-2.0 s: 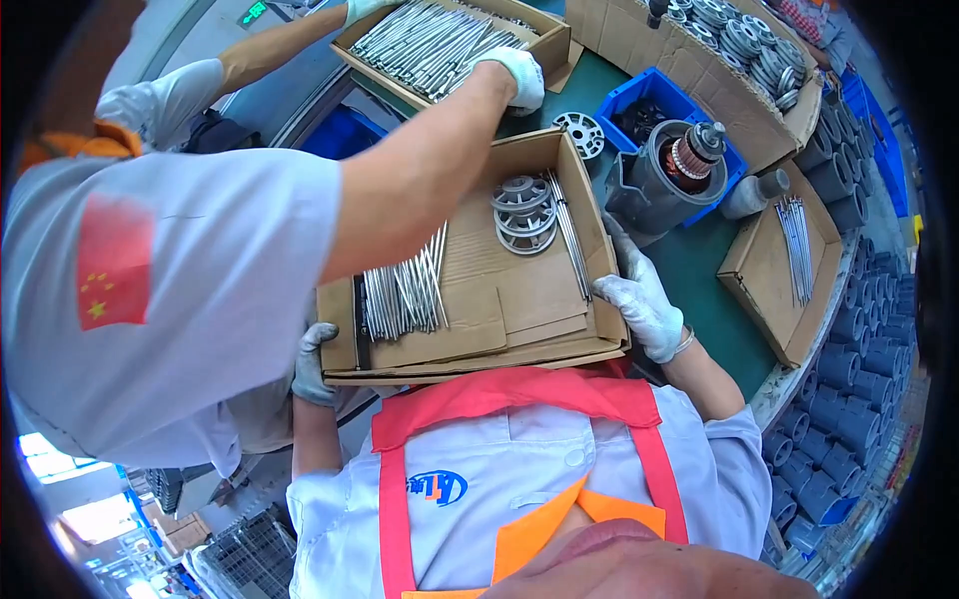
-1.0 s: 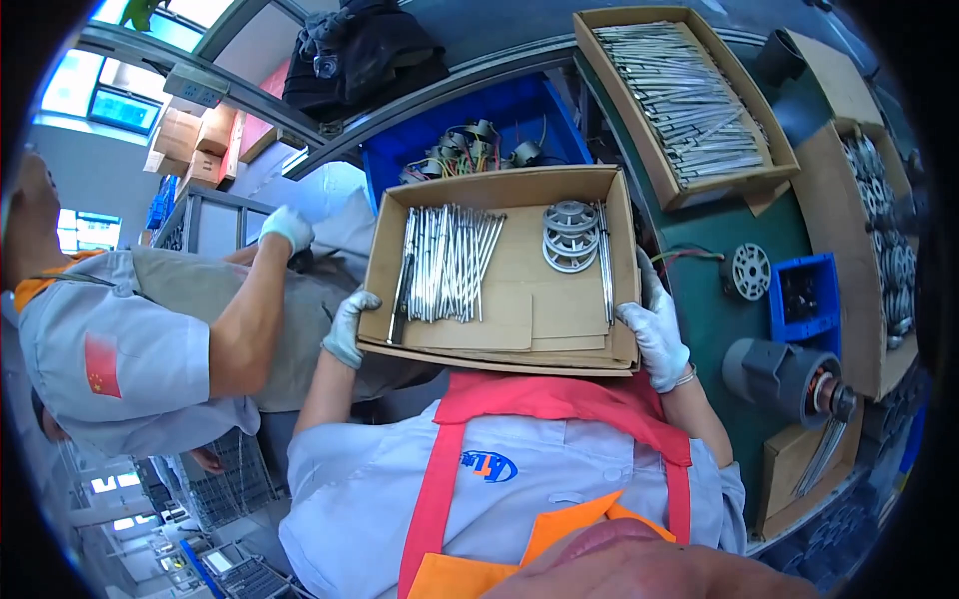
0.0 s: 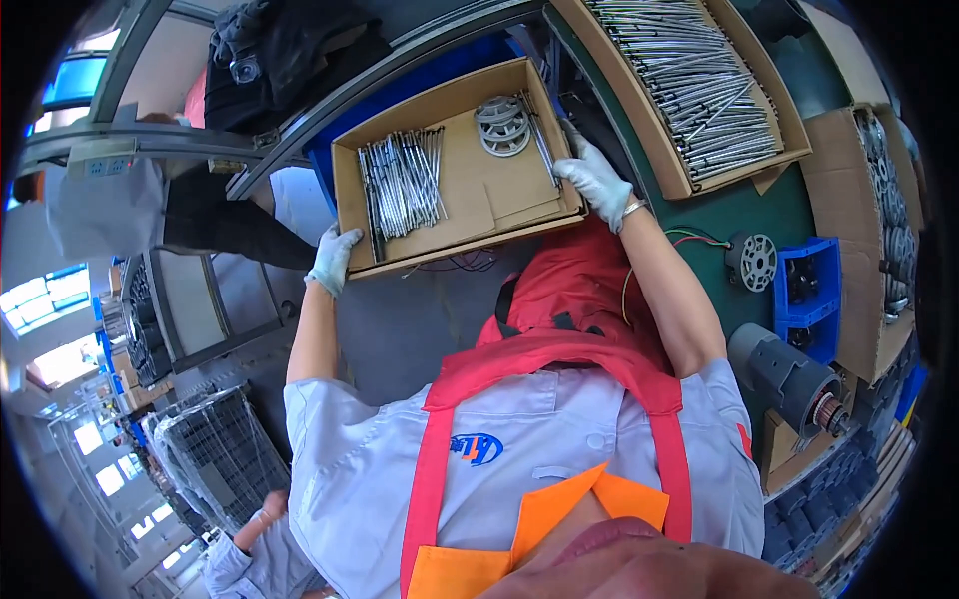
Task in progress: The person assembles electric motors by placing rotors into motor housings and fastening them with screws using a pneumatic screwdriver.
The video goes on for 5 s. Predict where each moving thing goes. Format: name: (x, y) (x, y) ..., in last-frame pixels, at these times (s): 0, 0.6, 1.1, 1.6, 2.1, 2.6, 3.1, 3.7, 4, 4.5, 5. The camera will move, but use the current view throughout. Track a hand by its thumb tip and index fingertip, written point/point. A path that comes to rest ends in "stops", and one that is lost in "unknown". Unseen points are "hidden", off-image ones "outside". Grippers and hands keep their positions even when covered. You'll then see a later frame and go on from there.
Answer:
shallow cardboard parts tray: (454, 169) (452, 183) (460, 188) (458, 189) (402, 205) (398, 195) (401, 192) (446, 176) stops
cardboard tray full of long bolts: (682, 82) (682, 82) (682, 82) (682, 82) (682, 82) (682, 82) (682, 82) (682, 82) (676, 71) (669, 65) (619, 32)
large bunch of long steel bolts: (402, 183) (403, 196) (413, 203) (411, 205) (361, 214) (357, 206) (360, 203) (435, 172) stops
small bunch of long steel bolts: (539, 138) (537, 153) (552, 165) (551, 161) (485, 167) (480, 157) (478, 157) hidden hidden hidden hidden
stack of perforated metal discs: (502, 126) (498, 145) (514, 149) (515, 147) (455, 158) (448, 150) (445, 149) (461, 140) stops
black pen-like tool: (373, 222) (369, 242) (380, 242) (379, 243) (338, 254) (334, 249) (336, 247) stops
left hand: (359, 232)/(357, 219) (353, 244)/(351, 235) (367, 242)/(360, 236) (364, 238)/(359, 236) (321, 253)/(313, 249) (314, 243)/(307, 242) (318, 235)/(306, 233) (341, 158)/(315, 141) (653, 60)/(602, 49) (624, 58)/(613, 43) outside
right hand: (555, 168)/(558, 124) (551, 194)/(554, 144) (560, 192)/(570, 145) (557, 198)/(566, 151) (492, 221)/(506, 165) (494, 206)/(500, 152) (479, 201)/(508, 153) (732, 199)/(764, 169) (802, 153)/(809, 157) (787, 137)/(796, 145) (676, 178)/(704, 157)

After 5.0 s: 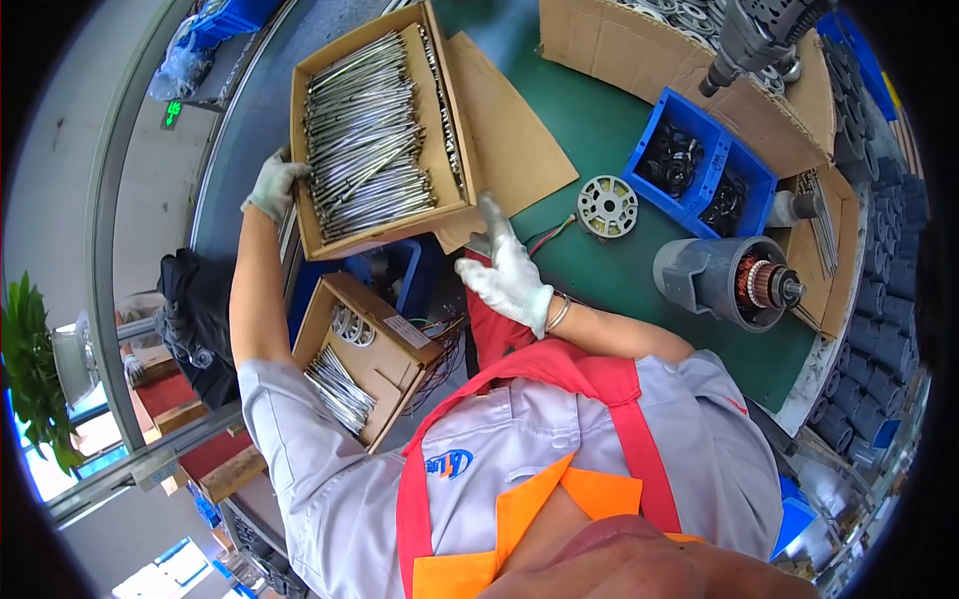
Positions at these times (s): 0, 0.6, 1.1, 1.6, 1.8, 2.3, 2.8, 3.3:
cardboard tray full of long bolts: (384, 132) (377, 129) (393, 125) (442, 124) (457, 128) (410, 127) (401, 128) (424, 146)
left hand: (308, 164)/(309, 146) (298, 194)/(316, 186) (312, 187)/(332, 174) (416, 209)/(414, 210) (416, 180)/(398, 186) (322, 123)/(320, 106) (336, 215)/(332, 205) (311, 203)/(309, 188)
right hand: (460, 261)/(483, 201) (436, 150)/(466, 117) (472, 122)/(471, 104) (549, 76)/(539, 46) (549, 75)/(559, 70) (427, 237)/(457, 209) (516, 45)/(526, 32) (546, 188)/(571, 168)

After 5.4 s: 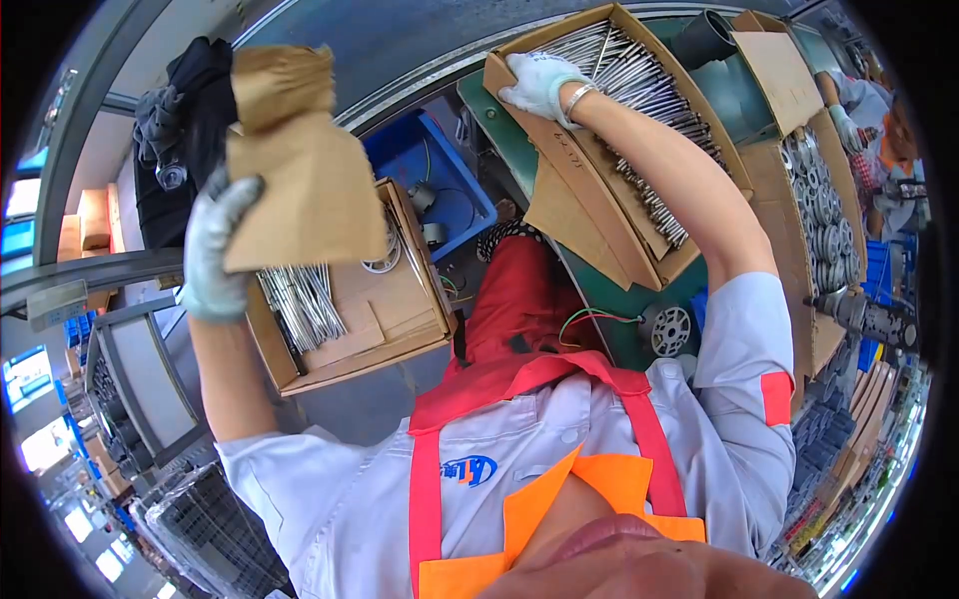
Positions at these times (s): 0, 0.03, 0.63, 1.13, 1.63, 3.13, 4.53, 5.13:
cardboard tray full of long bolts: (622, 142) (621, 141) (611, 144) (618, 143) (640, 121) (639, 145) stops
small crumpled brown paper: (300, 172) (324, 178) (553, 209) (281, 188) (321, 274) (537, 377) (463, 414) (456, 410)
large brown paper sheet: (569, 217) (569, 217) (596, 250) (359, 143) (399, 204) (562, 324) (438, 402) (433, 396)
black pen-like tool: (291, 341) (291, 341) hidden hidden hidden (292, 345) (702, 234) (702, 234)
left hand: (258, 173)/(275, 149) (291, 186)/(304, 164) (554, 215)/(540, 203) (268, 207)/(275, 188) (309, 297)/(279, 251) (296, 350)/(276, 345) (300, 327)/(277, 328) (307, 332)/(272, 335)
right hand: (506, 92)/(519, 76) (504, 92)/(517, 76) (507, 88)/(518, 70) (508, 85)/(519, 70) (512, 62)/(517, 52) (526, 388)/(527, 342) (486, 389)/(459, 367) (472, 383)/(451, 360)

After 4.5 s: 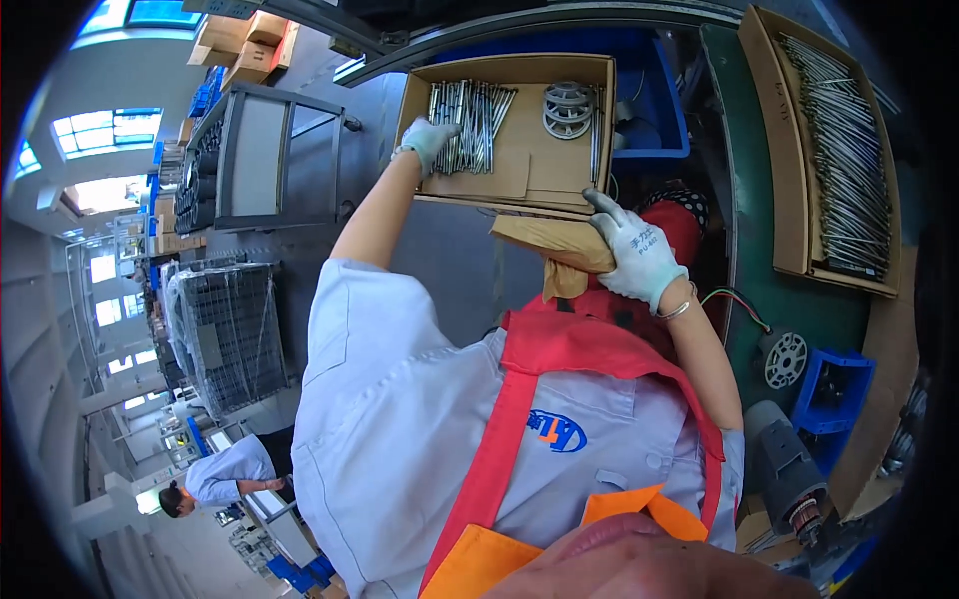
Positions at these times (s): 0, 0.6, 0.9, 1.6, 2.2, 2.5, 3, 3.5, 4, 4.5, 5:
small crumpled brown paper: (563, 277) (560, 269) (562, 271) (559, 269) (560, 268) (560, 263) (561, 258) (563, 261) (568, 254) (572, 252) (584, 238)
large brown paper sheet: (554, 240) (553, 232) (555, 234) (552, 230) (553, 230) (551, 224) (554, 219) (557, 222) (564, 214) (565, 211) (584, 205)
large bunch of long steel bolts: (469, 126) (467, 123) (469, 125) (458, 118) (464, 118) (458, 118) (486, 111) (470, 117) (468, 83) (825, 68) (858, 117)
left hand: (453, 126)/(426, 123) (454, 140)/(416, 129) (464, 125)/(418, 137) (478, 140)/(424, 128) (482, 140)/(433, 123) (475, 139)/(436, 129) (495, 143)/(459, 112) (484, 122)/(487, 125) (475, 98)/(488, 86) (824, 94)/(822, 91) (840, 137)/(856, 94)
right hand: (602, 266)/(593, 224) (592, 253)/(590, 213) (592, 254)/(592, 213) (593, 251)/(592, 210) (593, 248)/(594, 210) (595, 244)/(594, 206) (594, 240)/(595, 203) (603, 243)/(599, 202) (608, 241)/(605, 200) (612, 243)/(608, 196) (618, 228)/(619, 189)

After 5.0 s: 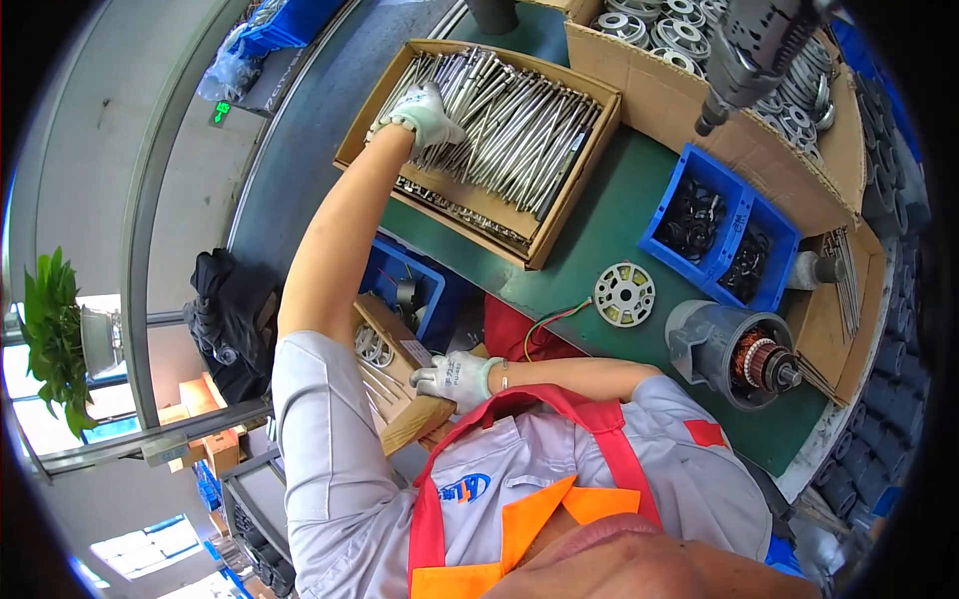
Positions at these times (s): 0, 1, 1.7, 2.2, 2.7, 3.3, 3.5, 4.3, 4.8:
small crumpled brown paper: (436, 436) (445, 447) (446, 453) (447, 451) (449, 450) (448, 443) (445, 445) (447, 443) (438, 443)
large bunch of long steel bolts: (442, 102) (458, 115) stops
small bunch of long steel bolts: (386, 367) (386, 367) (386, 367) (385, 369) (389, 365) (367, 368) (386, 360) (391, 354) (306, 305)
left hand: (457, 141)/(428, 83) (308, 332)/(302, 321) (381, 383)/(359, 384) (392, 359)/(400, 359) (392, 351)/(401, 352) (371, 362)/(384, 367) (388, 353)/(401, 359) (401, 353)/(402, 360) (314, 307)/(323, 314)
right hand: (448, 406)/(422, 390) (457, 418)/(428, 403) (450, 426)/(423, 412) (451, 424)/(423, 409) (451, 424)/(425, 412) (454, 416)/(425, 405) (452, 419)/(423, 407) (455, 417)/(427, 402) (450, 411)/(421, 398)

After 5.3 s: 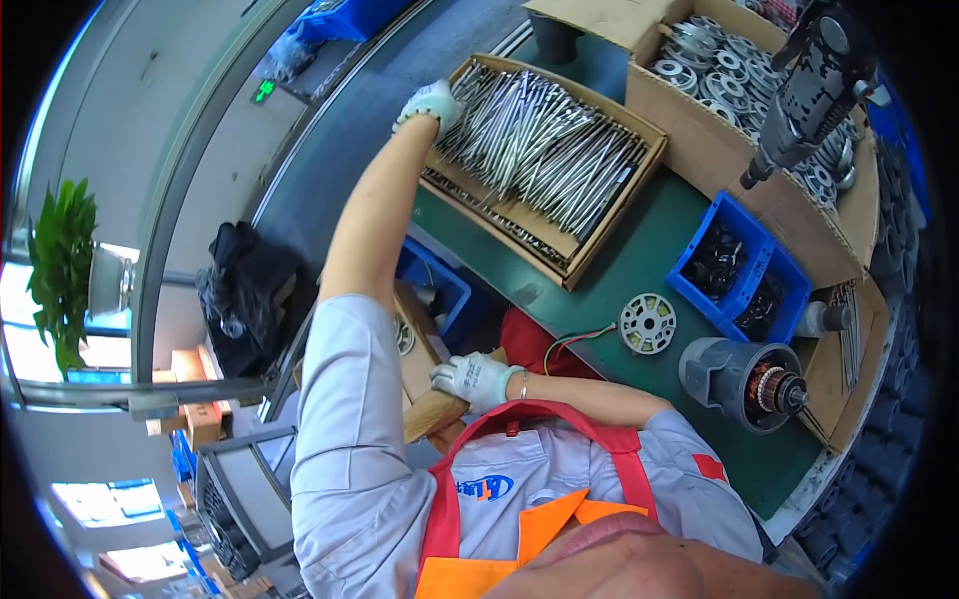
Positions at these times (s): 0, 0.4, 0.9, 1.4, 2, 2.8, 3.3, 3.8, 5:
stack of perforated metal discs: (403, 337) (403, 337) (403, 337) (403, 337) (405, 333) (348, 306) (436, 93) (463, 113) (463, 113)
left hand: (466, 103)/(446, 94) (530, 116)/(504, 76) (552, 137)/(543, 90) (494, 137)/(500, 104) (399, 351)/(370, 323) (358, 310)/(346, 292) (460, 124)/(471, 89) (365, 309)/(366, 303) (622, 269)/(616, 260)

